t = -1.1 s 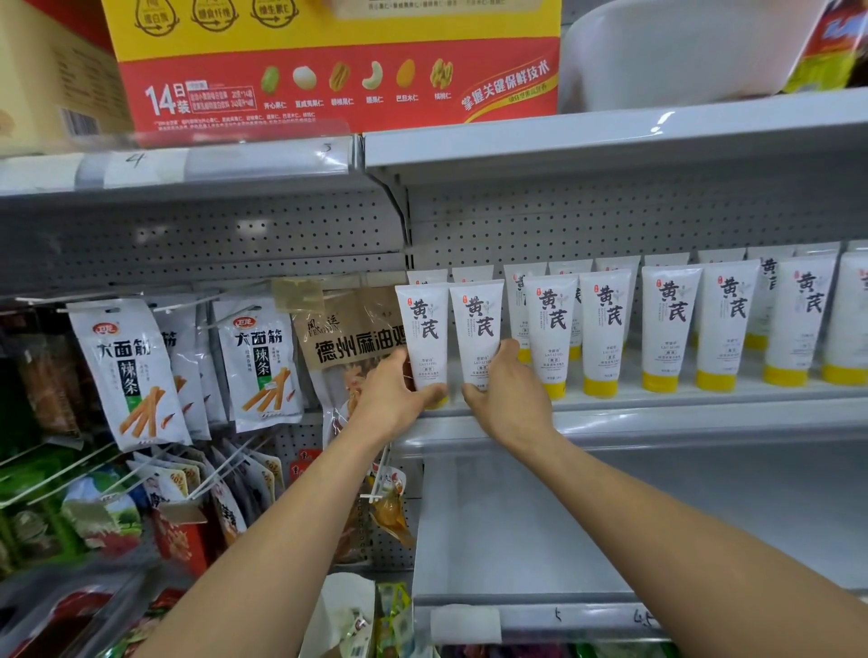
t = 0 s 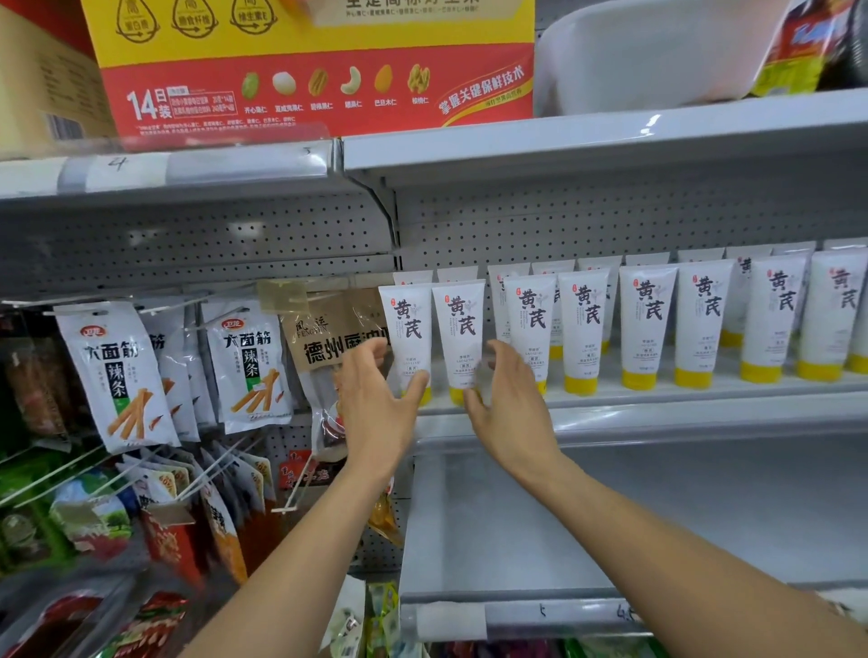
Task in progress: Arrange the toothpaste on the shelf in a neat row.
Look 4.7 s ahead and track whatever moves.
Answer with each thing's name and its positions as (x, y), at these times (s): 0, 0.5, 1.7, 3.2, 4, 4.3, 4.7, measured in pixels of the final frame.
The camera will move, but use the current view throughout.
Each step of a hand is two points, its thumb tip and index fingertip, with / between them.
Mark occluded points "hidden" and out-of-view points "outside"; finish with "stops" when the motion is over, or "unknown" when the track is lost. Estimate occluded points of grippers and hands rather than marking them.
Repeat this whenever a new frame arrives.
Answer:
left hand: (426, 372)/(385, 341) (504, 403)/(480, 369) (556, 380)/(513, 326) (674, 383)/(660, 338) (656, 363)/(617, 307) (660, 362)/(619, 305) (684, 368)/(644, 317)
right hand: (468, 388)/(485, 347) (530, 402)/(525, 365) (593, 374)/(617, 338) (699, 363)/(725, 329) (685, 365)/(711, 348) (687, 366)/(711, 348) (714, 368)/(718, 342)

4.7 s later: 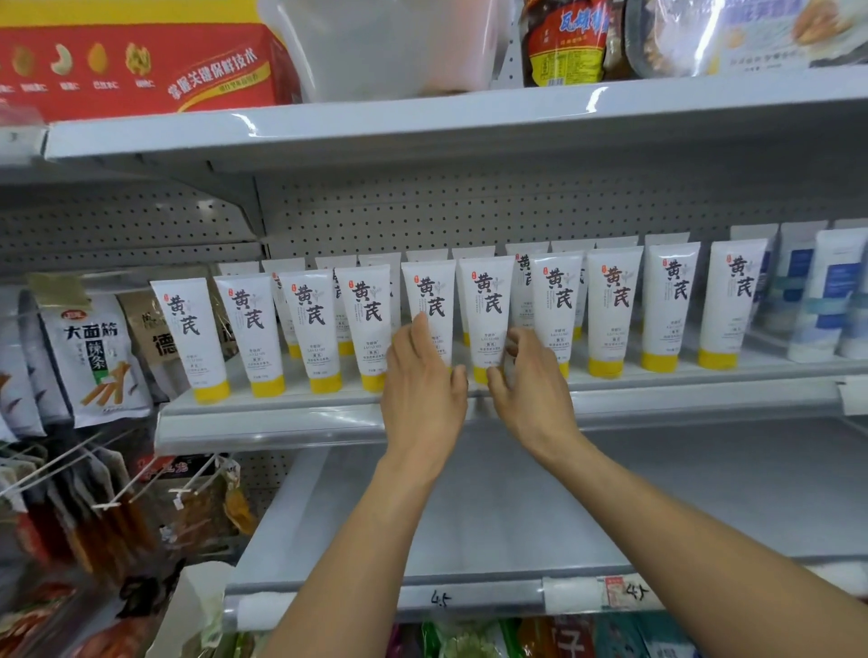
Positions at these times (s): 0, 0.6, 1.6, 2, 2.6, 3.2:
left hand: (456, 366)/(419, 314) (541, 388)/(525, 340) (568, 351)/(527, 301) (624, 360)/(592, 313) (760, 366)/(684, 345) (734, 377)/(680, 349)
right hand: (494, 366)/(504, 339) (601, 382)/(605, 359) (605, 348)/(634, 328) (651, 339)/(667, 321) (707, 350)/(733, 331) (709, 350)/(734, 328)

